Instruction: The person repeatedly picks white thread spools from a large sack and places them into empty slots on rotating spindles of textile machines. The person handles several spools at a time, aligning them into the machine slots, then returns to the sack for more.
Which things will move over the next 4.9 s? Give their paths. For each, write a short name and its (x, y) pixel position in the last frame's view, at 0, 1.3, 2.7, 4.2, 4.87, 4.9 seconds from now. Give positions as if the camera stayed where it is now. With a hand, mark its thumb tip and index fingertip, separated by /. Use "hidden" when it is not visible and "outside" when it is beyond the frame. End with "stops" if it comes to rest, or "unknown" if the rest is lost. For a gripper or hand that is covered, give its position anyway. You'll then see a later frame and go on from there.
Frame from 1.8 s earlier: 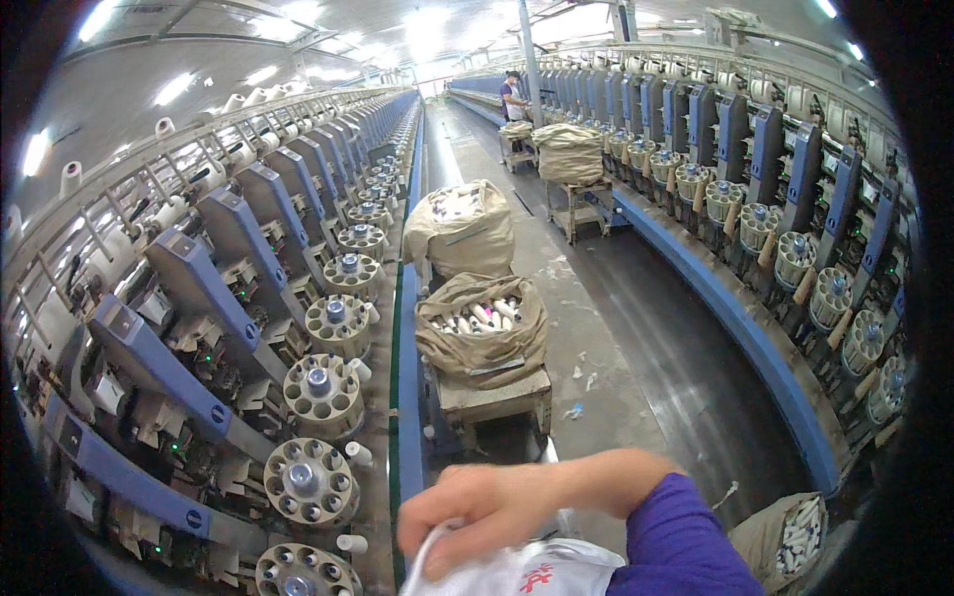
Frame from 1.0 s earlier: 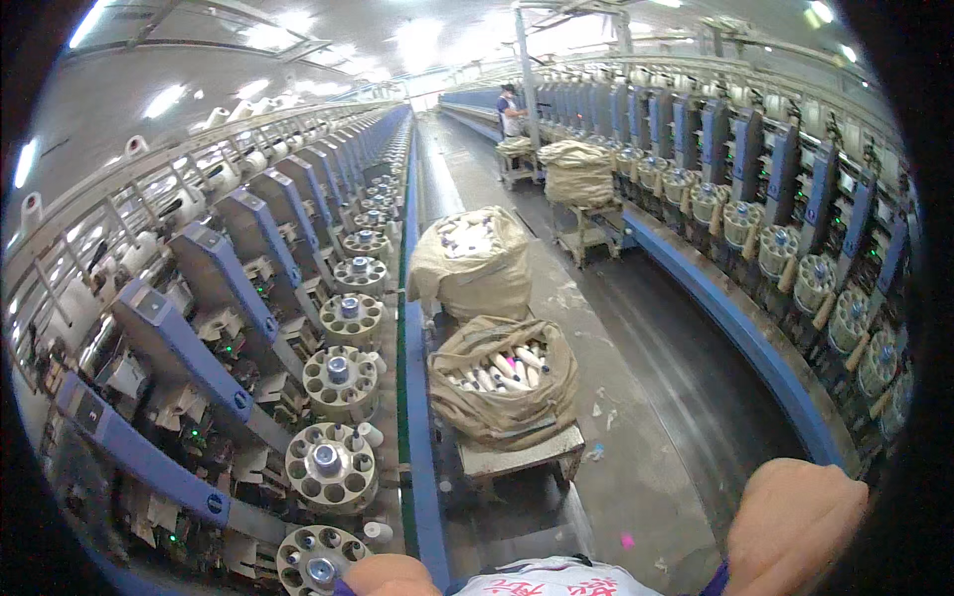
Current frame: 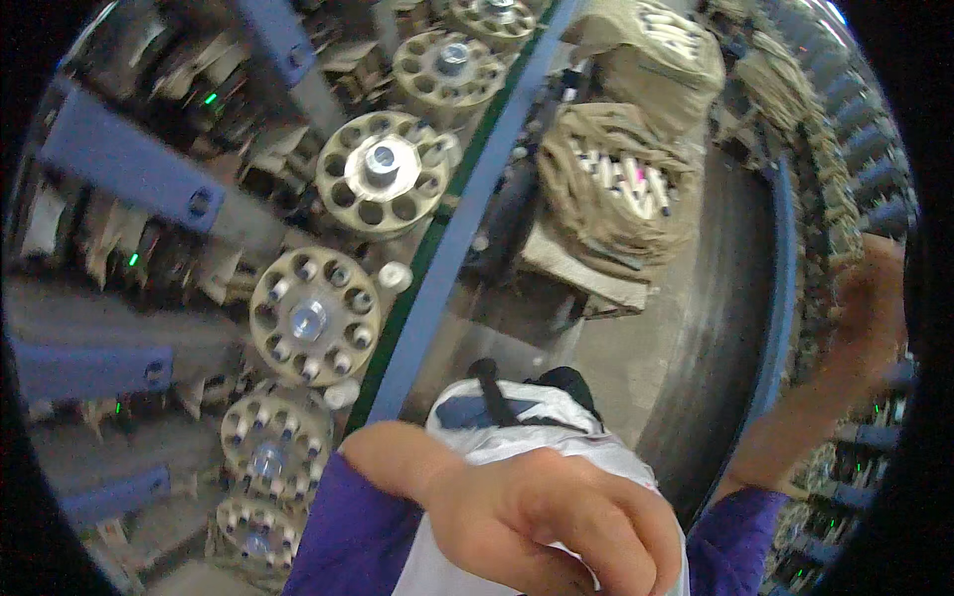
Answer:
bunch of white thread spools: hidden hidden (618, 140) (349, 291) (430, 190) (431, 193)
left hand: outside/(657, 582) (627, 206)/(614, 210) (594, 119)/(592, 125) (271, 308)/(286, 276) (416, 193)/(407, 173) (415, 194)/(405, 176)

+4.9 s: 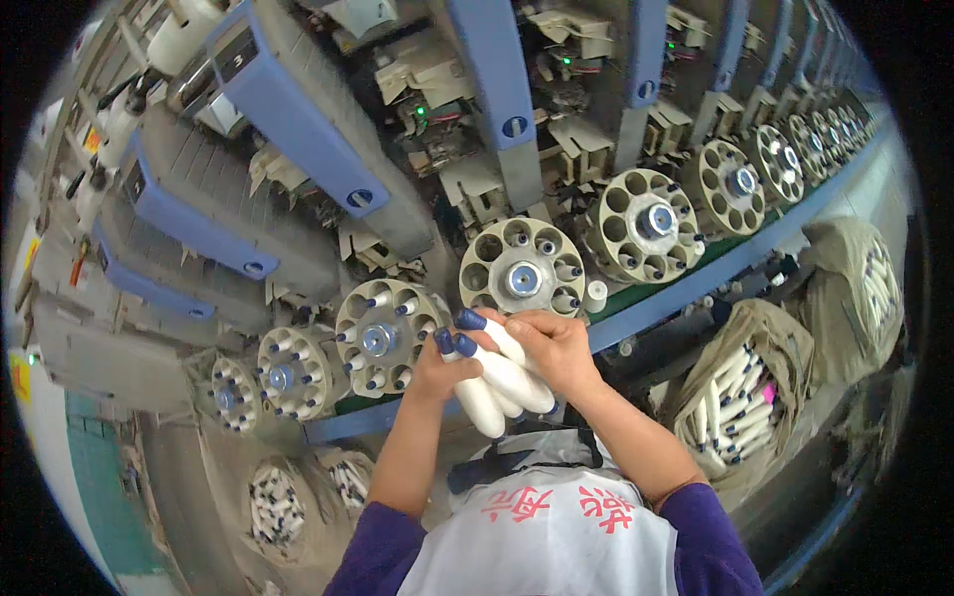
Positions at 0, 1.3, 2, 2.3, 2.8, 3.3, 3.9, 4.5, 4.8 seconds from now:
bunch of white thread spools: (496, 372) (432, 325) (439, 349) (427, 352) (458, 376) (406, 431) (416, 374) (578, 289) (637, 273)
left hand: (478, 370)/(487, 347) (422, 299)/(417, 280) (408, 317)/(370, 296) (394, 314)/(371, 290) (450, 332)/(449, 332) (380, 390)/(381, 393) (382, 328)/(383, 331) (564, 244)/(582, 246) (624, 223)/(626, 224)
right hand: (507, 332)/(505, 328) (438, 284)/(440, 281) (485, 283)/(492, 291) (513, 309)/(522, 328) (486, 218)/(498, 226) (490, 255)/(483, 252) (528, 285)/(526, 275) (582, 276)/(582, 275) (637, 244)/(634, 252)

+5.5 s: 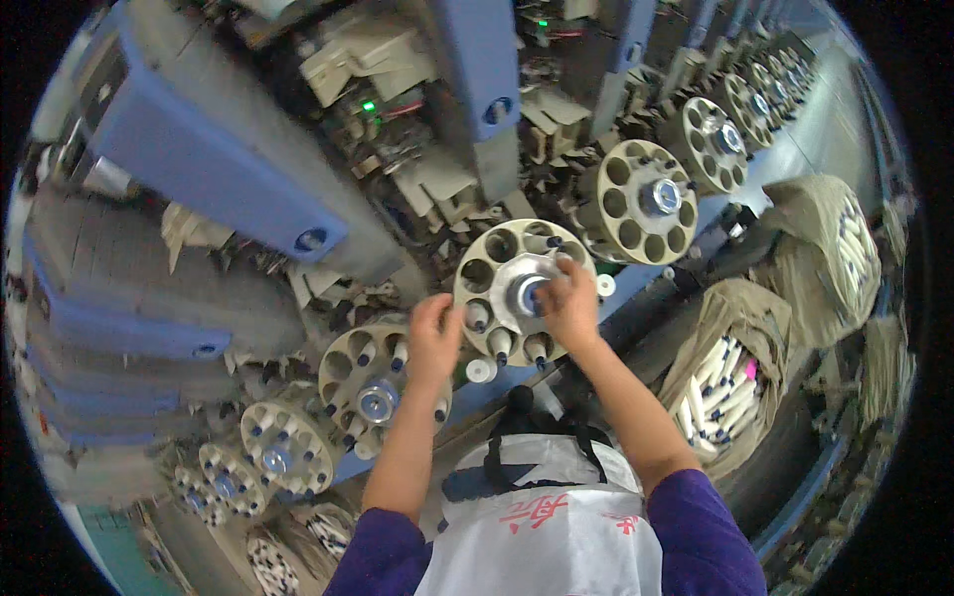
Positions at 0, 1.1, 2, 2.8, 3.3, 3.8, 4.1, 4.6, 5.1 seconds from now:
open beige sack of spools on a cart: (726, 380) (732, 362) (748, 345) stops
bunch of white thread spools: hidden hidden (732, 434) (382, 427) (374, 417) (348, 460) (313, 454) (410, 386) (620, 279)
left hand: (459, 312)/(444, 301) (695, 423)/(708, 418) (728, 420)/(724, 405) (300, 421)/(321, 406) (303, 397)/(319, 388) (310, 437)/(320, 427) (265, 440)/(274, 415) (343, 348)/(381, 327) (610, 232)/(611, 226)
right hand: (547, 292)/(553, 284) (732, 431)/(735, 412) (770, 411)/(741, 415) (515, 430)/(522, 433) (445, 419)/(434, 385) (397, 363)/(405, 342) (397, 286)/(406, 281) (414, 354)/(417, 335) (625, 236)/(624, 247)

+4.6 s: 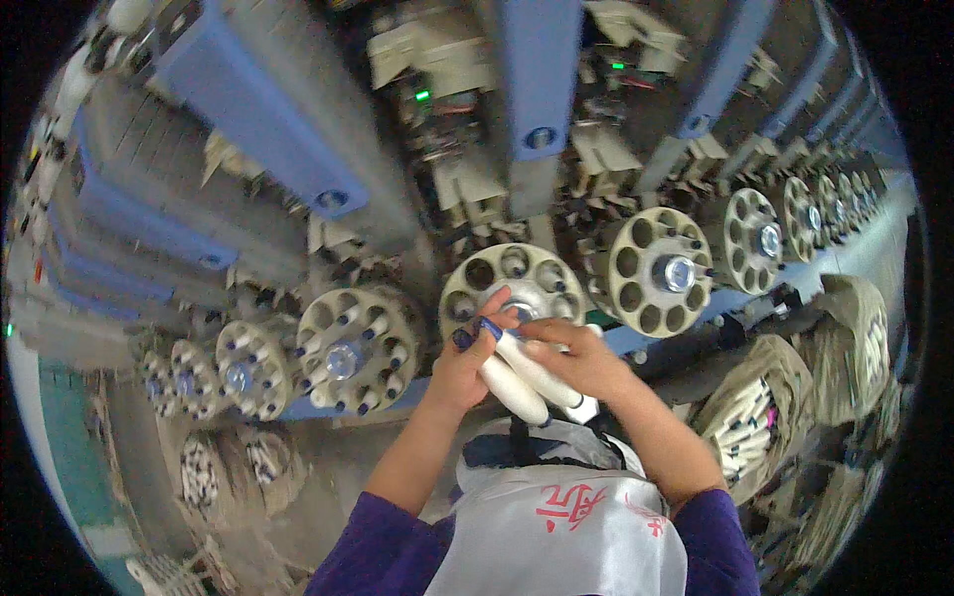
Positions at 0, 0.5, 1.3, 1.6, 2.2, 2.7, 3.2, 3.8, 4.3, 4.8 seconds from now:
open beige sack of spools on a cart: (748, 417) (748, 417) (748, 417) (748, 417) (748, 417) (748, 417) (785, 396) (791, 383) stops
bunch of white thread spools: (525, 375) (690, 325) (712, 310) (690, 299) hidden hidden hidden hidden hidden hidden
left hand: (480, 330)/(511, 319) (692, 286)/(692, 282) (687, 253)/(695, 270) (660, 249)/(671, 265) (710, 322)/(707, 332) (660, 261)/(661, 257) (764, 385)/(763, 374) (760, 397)/(758, 396) (790, 412)/(795, 411) (824, 395)/(824, 381)
right hand: (536, 349)/(532, 333) (701, 293)/(698, 301) (724, 303)/(721, 302) (706, 305)/(708, 294) (794, 309)/(792, 316) (735, 309)/(734, 298) (751, 450)/(753, 447) (791, 447)/(785, 450) (796, 416)/(789, 419) (811, 435)/(797, 410)

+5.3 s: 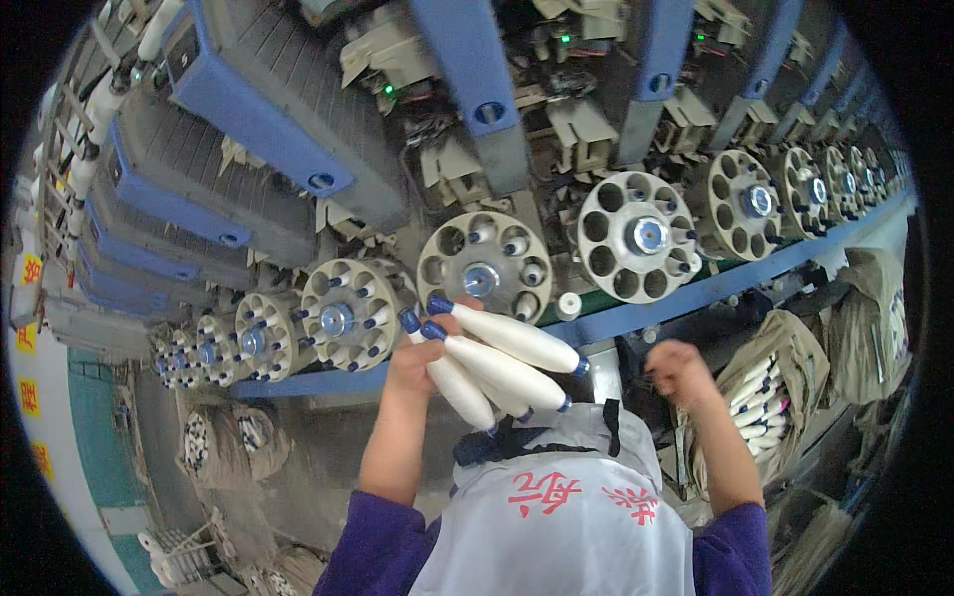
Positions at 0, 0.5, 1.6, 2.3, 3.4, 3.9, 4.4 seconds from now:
bunch of white thread spools: (495, 365) (422, 344) (405, 327) (413, 343) (600, 293) (672, 266) hidden
left hand: (434, 352)/(452, 338) (394, 336)/(397, 321) (388, 306)/(383, 301) (378, 318)/(375, 316) (569, 256)/(586, 266) (682, 268)/(671, 259) (674, 246)/(671, 232)
right hand: (649, 353)/(650, 364) (435, 294)/(440, 297) (398, 276)/(405, 287) (437, 316)/(441, 315) (617, 310)/(623, 279) (698, 265)/(692, 268) (631, 253)/(636, 238)

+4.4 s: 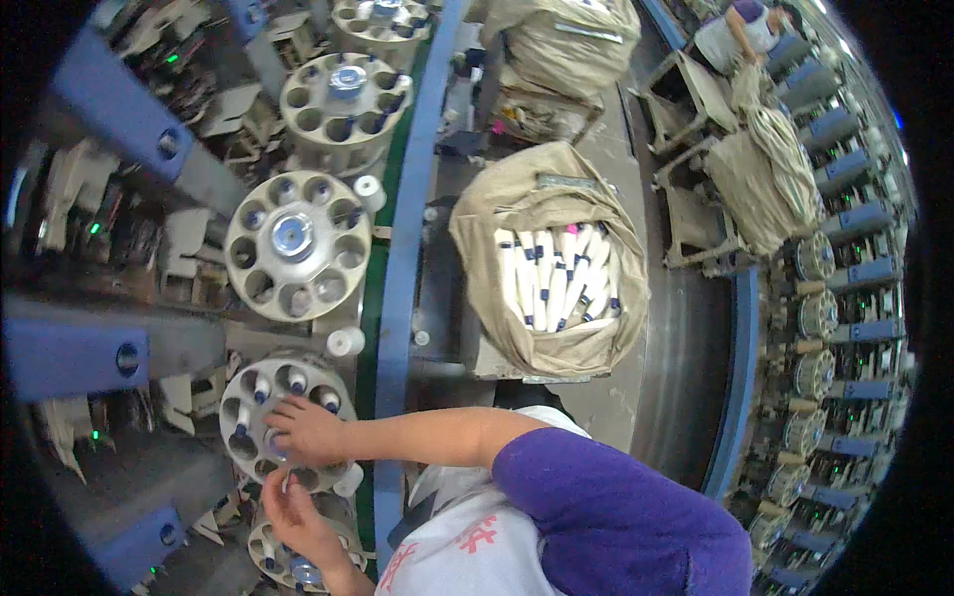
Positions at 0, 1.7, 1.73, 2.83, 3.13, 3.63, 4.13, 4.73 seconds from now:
bunch of white thread spools: hidden (566, 264) (565, 266) (378, 496) (370, 563) (310, 579) (313, 575) (323, 591)
left hand: (295, 486)/(280, 471) (572, 263)/(562, 249) (577, 264)/(567, 250) (345, 543)/(317, 507) (364, 581)/(339, 577) outside/(272, 583) (287, 578)/(280, 574) outside/(281, 586)
right hand: (301, 456)/(286, 444) (582, 210)/(574, 221) (582, 210)/(572, 221) (383, 426)/(364, 399) (317, 505)/(321, 497) (237, 549)/(246, 549) (266, 570)/(275, 566) (297, 591)/(278, 585)

